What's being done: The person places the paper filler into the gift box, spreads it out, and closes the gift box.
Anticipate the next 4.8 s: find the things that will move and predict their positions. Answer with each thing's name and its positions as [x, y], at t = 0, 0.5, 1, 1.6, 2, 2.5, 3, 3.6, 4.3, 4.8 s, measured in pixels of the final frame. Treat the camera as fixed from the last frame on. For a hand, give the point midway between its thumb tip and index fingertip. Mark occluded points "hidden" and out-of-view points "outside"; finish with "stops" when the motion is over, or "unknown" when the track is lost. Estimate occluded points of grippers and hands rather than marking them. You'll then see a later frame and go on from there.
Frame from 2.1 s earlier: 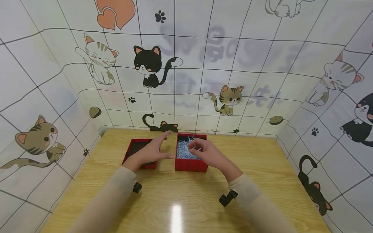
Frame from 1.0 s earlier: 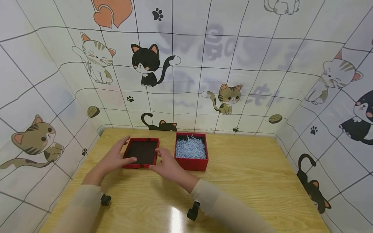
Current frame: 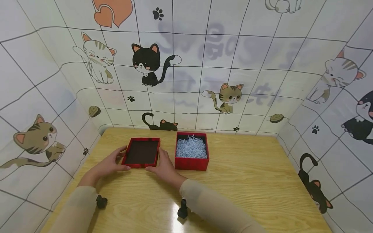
red gift box lid with ribbon bow: [142, 153] [142, 152] [142, 148] [142, 143] [142, 141] [141, 140] [140, 140] [140, 140] [141, 136] [143, 135]
left hand: [131, 157] [132, 157] [131, 152] [130, 147] [129, 144] [129, 144] [128, 142] [128, 141] [130, 141] [130, 138]
right hand: [154, 156] [155, 155] [154, 150] [154, 146] [156, 144] [155, 143] [159, 139] [160, 138] [162, 135] [163, 135]

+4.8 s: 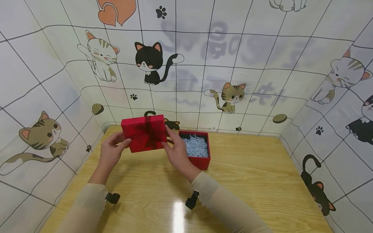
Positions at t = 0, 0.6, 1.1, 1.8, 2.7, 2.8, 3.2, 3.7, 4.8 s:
red gift box lid with ribbon bow: [145, 133] [144, 135] [145, 137] [149, 137] [162, 135] [165, 135] [175, 137] [187, 140] [194, 144]
left hand: [132, 136] [128, 131] [129, 132] [135, 139] [150, 139] [153, 139] [164, 140] [176, 141] [184, 144]
right hand: [165, 133] [164, 134] [164, 135] [163, 139] [176, 138] [178, 138] [189, 141] [200, 142] [206, 147]

